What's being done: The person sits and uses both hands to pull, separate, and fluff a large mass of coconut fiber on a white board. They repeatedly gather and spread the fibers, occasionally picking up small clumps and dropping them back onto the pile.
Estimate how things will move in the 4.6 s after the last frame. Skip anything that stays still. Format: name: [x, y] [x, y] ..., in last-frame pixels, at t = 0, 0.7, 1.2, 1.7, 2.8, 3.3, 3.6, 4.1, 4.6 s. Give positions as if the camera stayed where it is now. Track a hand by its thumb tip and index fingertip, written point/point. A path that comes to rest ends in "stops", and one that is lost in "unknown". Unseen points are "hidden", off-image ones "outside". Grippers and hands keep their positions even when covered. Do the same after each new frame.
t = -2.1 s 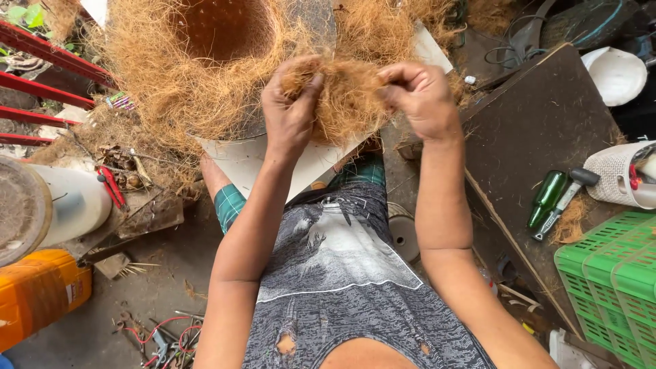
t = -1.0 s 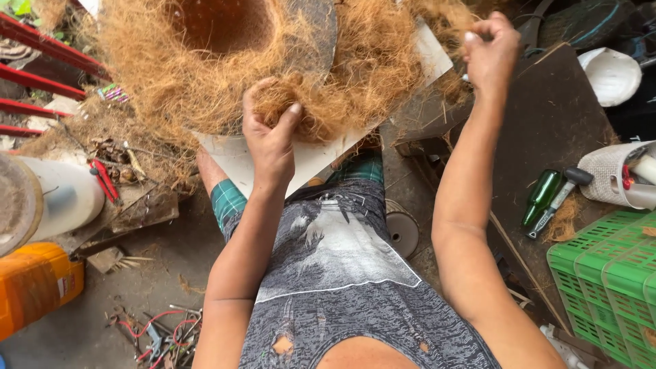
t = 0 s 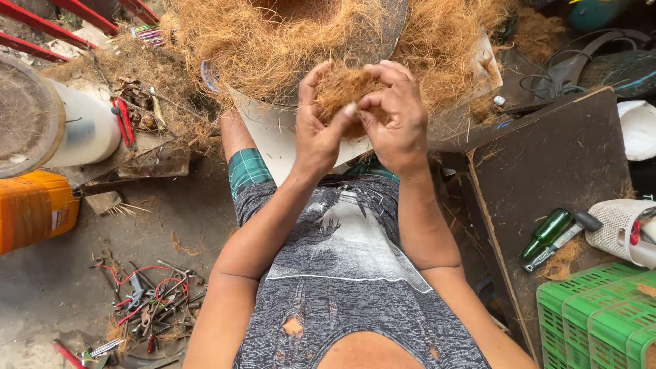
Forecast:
clump of brown coconut fiber: [345, 94] [366, 107] [322, 120] [333, 96] [322, 15] [319, 32] [329, 19] [314, 25] [323, 33]
left hand: [355, 107]/[327, 64] [346, 127]/[354, 77] [320, 128]/[308, 94] [328, 87]/[314, 81] [304, 29]/outside [305, 25]/[306, 24] [279, 14]/[276, 22] [260, 18]/[258, 18] [271, 23]/[276, 32]
right hand: [358, 105]/[362, 103] [444, 53]/[440, 55] [575, 21]/[587, 22] [348, 84]/[341, 80] [373, 1]/outside [355, 4]/[357, 21] outside [367, 0]/[369, 11] [374, 6]/outside

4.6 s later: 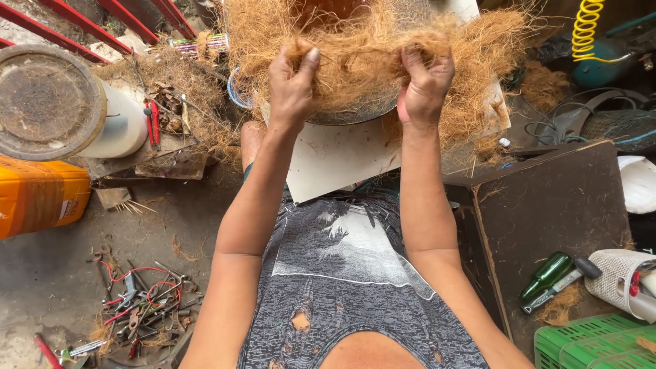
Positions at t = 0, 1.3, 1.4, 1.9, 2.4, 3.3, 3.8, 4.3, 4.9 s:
clump of brown coconut fiber: [359, 64] [350, 60] [351, 55] [355, 73] [336, 56] [359, 76] [359, 83] [360, 85] [388, 78]
left hand: [316, 50]/[318, 58] [333, 54]/[313, 53] [341, 63]/[320, 56] [330, 56]/[314, 49] [316, 46]/[293, 25] [337, 70]/[319, 41] [331, 81]/[329, 54] [332, 85]/[340, 66] [387, 55]/[391, 60]
right hand: [407, 47]/[418, 38] [368, 63]/[373, 73] [353, 64]/[360, 67] [389, 61]/[414, 60] [409, 60]/[417, 51] [404, 39]/[401, 45] [482, 22]/[472, 34] unknown

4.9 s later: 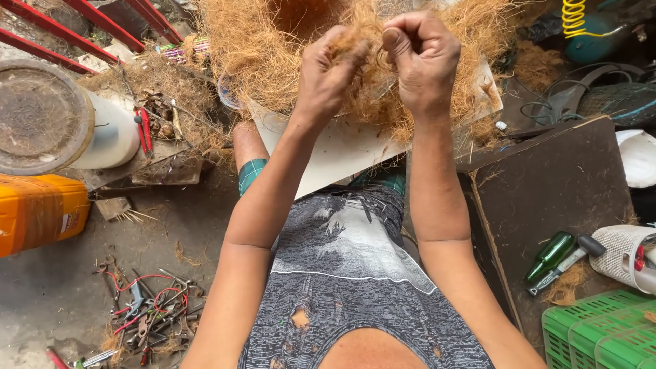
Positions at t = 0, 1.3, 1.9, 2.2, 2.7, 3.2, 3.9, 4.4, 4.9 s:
clump of brown coconut fiber: [367, 67] [333, 81] [337, 81] [335, 81] [353, 88] [358, 80] [356, 73] [350, 72] [383, 84]
left hand: [364, 43]/[369, 47] [290, 65]/[293, 64] [295, 69]/[304, 67] [293, 62]/[302, 60] [343, 62]/[342, 74] [331, 56]/[332, 61] [331, 59]/[330, 54] [347, 74]/[325, 31] [378, 86]/[356, 37]
right hand: [390, 27]/[390, 32] outside [352, 72]/[356, 75] [362, 69]/[369, 82] [364, 68]/[377, 83] [414, 50]/[411, 59] [375, 66]/[378, 71] [560, 40]/[523, 48] [624, 37]/[619, 48]

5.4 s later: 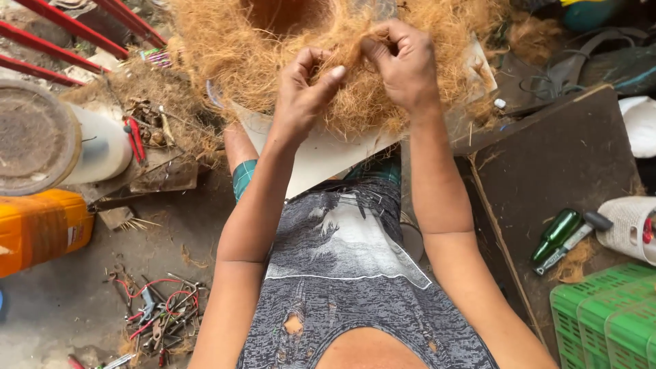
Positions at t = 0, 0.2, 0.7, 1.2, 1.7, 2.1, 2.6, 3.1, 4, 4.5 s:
clump of brown coconut fiber: [354, 82] [335, 67] [331, 73] [328, 74] [319, 77] [323, 74] [326, 74] [328, 75] [314, 64] [314, 59]
left hand: [344, 74]/[334, 61] [298, 54]/[293, 58] [315, 47]/[316, 52] [297, 43]/[299, 58] [301, 50]/[302, 65] [294, 47]/[298, 59] [288, 44]/[294, 49] [297, 47]/[293, 54] [279, 45]/[276, 30] [307, 63]/[284, 29]
right hand: [358, 39]/[357, 47] [368, 18]/[368, 25] [329, 43]/[337, 53] [338, 31]/[344, 47] [320, 49]/[327, 59] [336, 40]/[337, 51] [339, 40]/[355, 56] [353, 35]/[352, 43] [330, 77]/[327, 66] [320, 71]/[315, 55]

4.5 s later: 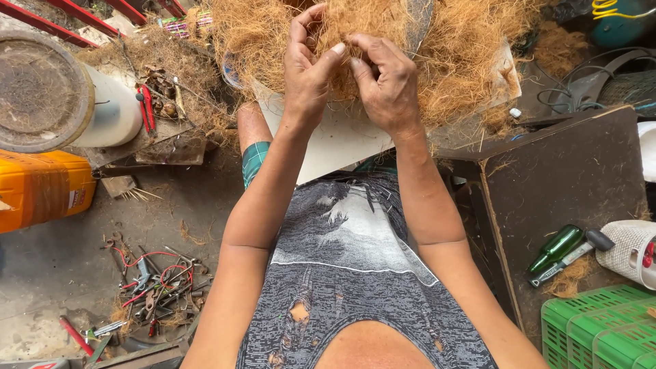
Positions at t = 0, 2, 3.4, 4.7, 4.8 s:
clump of brown coconut fiber: [351, 43] [391, 29] [388, 46] [395, 52] [394, 52]
left hand: [343, 46]/[324, 8] [384, 20]/outside [361, 51]/[347, 42] [275, 93]/[279, 102] [293, 101]/[296, 110]
right hand: [354, 57]/[352, 39] outside [403, 29]/[420, 23] [439, 13]/outside [440, 14]/outside

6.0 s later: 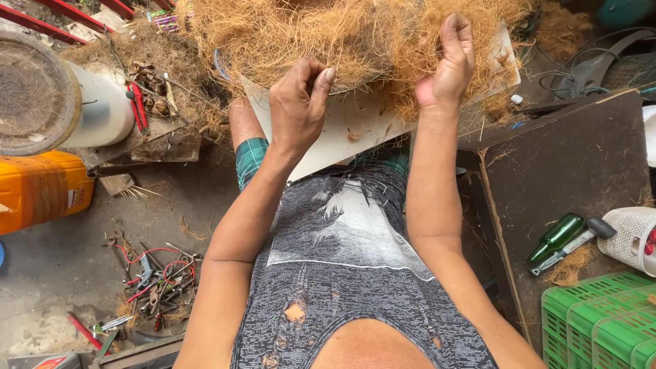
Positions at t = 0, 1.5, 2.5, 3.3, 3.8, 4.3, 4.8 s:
clump of brown coconut fiber: [384, 46] [353, 47] [353, 42] [351, 38] [344, 43] [351, 45] [351, 45]
left hand: [332, 71]/[326, 82] [315, 73]/[310, 81] [277, 115]/[265, 121] [332, 3]/[325, 1] outside outside [338, 59]/[326, 40]
right hand: [446, 21]/[447, 19] [336, 66]/[345, 26] [356, 46]/[363, 48] [343, 35]/outside [336, 42]/[341, 8] [380, 14]/outside outside

